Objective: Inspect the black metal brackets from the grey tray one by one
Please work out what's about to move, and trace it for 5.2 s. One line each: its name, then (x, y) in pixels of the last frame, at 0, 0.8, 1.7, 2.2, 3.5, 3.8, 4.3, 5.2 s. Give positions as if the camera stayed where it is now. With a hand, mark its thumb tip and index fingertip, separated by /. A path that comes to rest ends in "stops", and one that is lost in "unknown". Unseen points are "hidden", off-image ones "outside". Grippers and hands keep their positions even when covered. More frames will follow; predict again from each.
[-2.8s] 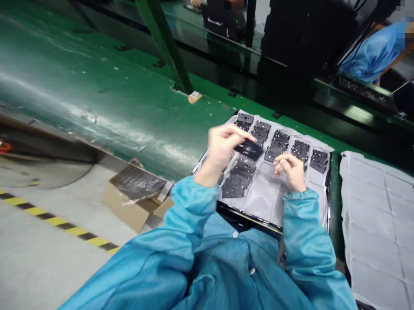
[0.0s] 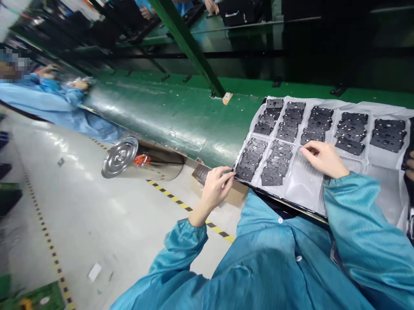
black metal bracket: (339, 90) (339, 90) (395, 71) (380, 135) (345, 132) (343, 132) (337, 125) (344, 129)
left hand: (232, 179)/(236, 174) (237, 162)/(239, 156) (370, 91)/(367, 88) (354, 141)/(352, 137) (346, 141)/(348, 134) (346, 142)/(348, 135) (345, 134)/(341, 126) (354, 141)/(354, 143)
right hand: (302, 150)/(304, 155) (304, 152)/(304, 157) (310, 151)/(308, 152) (363, 127)/(354, 127) (355, 129)/(348, 128) (357, 130)/(349, 129) (393, 122)/(391, 118) (361, 130)/(358, 129)

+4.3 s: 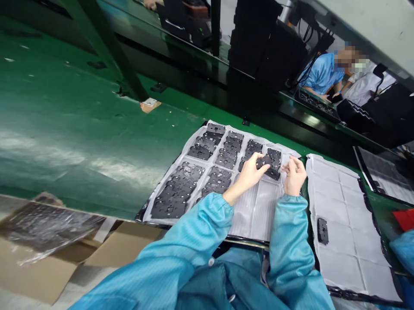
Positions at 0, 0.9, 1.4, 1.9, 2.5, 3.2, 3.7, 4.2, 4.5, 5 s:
black metal bracket: (264, 163) (267, 166) (267, 167) (268, 162) (263, 163) (263, 165) (266, 164) (266, 163) (264, 162) (154, 182)
left hand: (268, 166)/(266, 159) (273, 171)/(273, 172) (274, 172)/(272, 174) (266, 158)/(267, 159) (259, 157)/(262, 159) (258, 161)/(263, 158) (261, 157)/(265, 157) (261, 157)/(265, 158) (259, 159)/(266, 159) (138, 176)/(153, 170)
right hand: (290, 160)/(289, 157) (277, 164)/(275, 162) (276, 164)/(276, 163) (277, 161)/(277, 160) (272, 163)/(273, 162) (272, 163)/(273, 162) (273, 162)/(274, 162) (273, 162)/(273, 162) (273, 163)/(274, 163) (299, 161)/(293, 158)

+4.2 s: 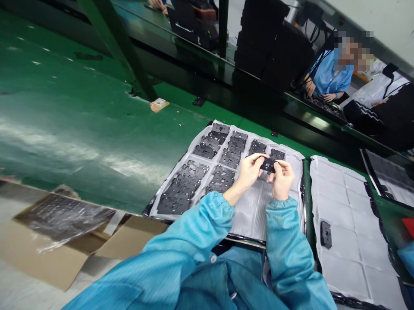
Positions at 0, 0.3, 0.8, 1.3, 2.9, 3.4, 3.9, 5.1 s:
black metal bracket: (268, 164) (267, 164) (158, 176) (208, 217) hidden hidden hidden hidden
black metal bracket: (274, 133) (274, 133) (274, 133) (274, 133) hidden (288, 133) (269, 165) (272, 167)
left hand: (264, 158)/(268, 159) (262, 160)/(269, 160) (147, 173)/(161, 168) (201, 218)/(206, 215) (293, 148)/(295, 140) (292, 140)/(292, 132) (278, 169)/(278, 168) (273, 172)/(271, 174)
right hand: (276, 164)/(276, 164) (276, 165)/(277, 164) (303, 164)/(297, 161) (288, 162)/(287, 160) (260, 166)/(258, 165) unknown

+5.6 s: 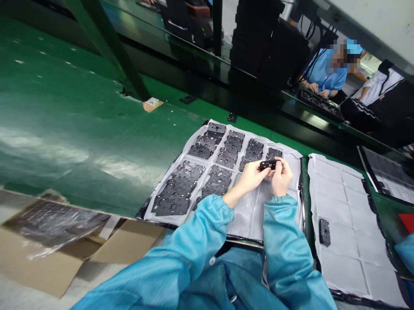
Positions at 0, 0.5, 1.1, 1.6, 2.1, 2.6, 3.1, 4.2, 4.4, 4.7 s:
right hand: (279, 162)/(275, 159) (280, 164)/(275, 161) (280, 163)/(275, 161) (286, 160)/(289, 157) (278, 161)/(277, 161) stops

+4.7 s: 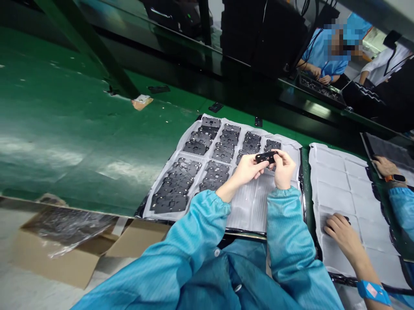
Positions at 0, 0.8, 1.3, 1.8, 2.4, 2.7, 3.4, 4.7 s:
black metal bracket: (266, 158) (266, 160) (265, 157) (259, 157) (259, 157) (259, 157) (262, 157) (242, 178)
left hand: (271, 163)/(265, 166) (271, 165)/(264, 169) (261, 154)/(264, 152) (254, 152)/(259, 151) (254, 152)/(258, 151) (254, 153)/(258, 151) (255, 151)/(258, 149) (241, 174)/(243, 166)
right hand: (276, 154)/(272, 152) (276, 154)/(272, 155) (274, 155)/(272, 154) (268, 155)/(268, 156) (267, 155)/(267, 156) (268, 155)/(267, 156) (270, 154)/(269, 155) (273, 152)/(266, 156)

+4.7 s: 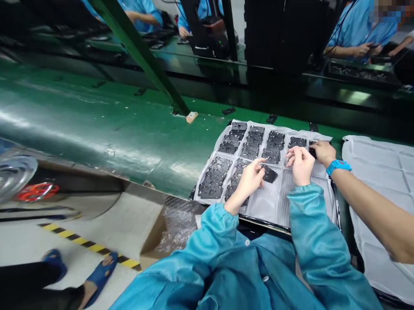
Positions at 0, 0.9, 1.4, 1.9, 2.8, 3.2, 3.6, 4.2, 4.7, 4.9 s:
black metal bracket: (272, 119) (272, 119) (279, 132) (288, 150) (281, 156) stops
left hand: (266, 169)/(268, 162) (274, 143)/(274, 134) (293, 117)/(288, 114) (292, 157)/(291, 153) (285, 158)/(285, 159) stops
right hand: (297, 146)/(290, 152) (290, 151)/(284, 157) unknown

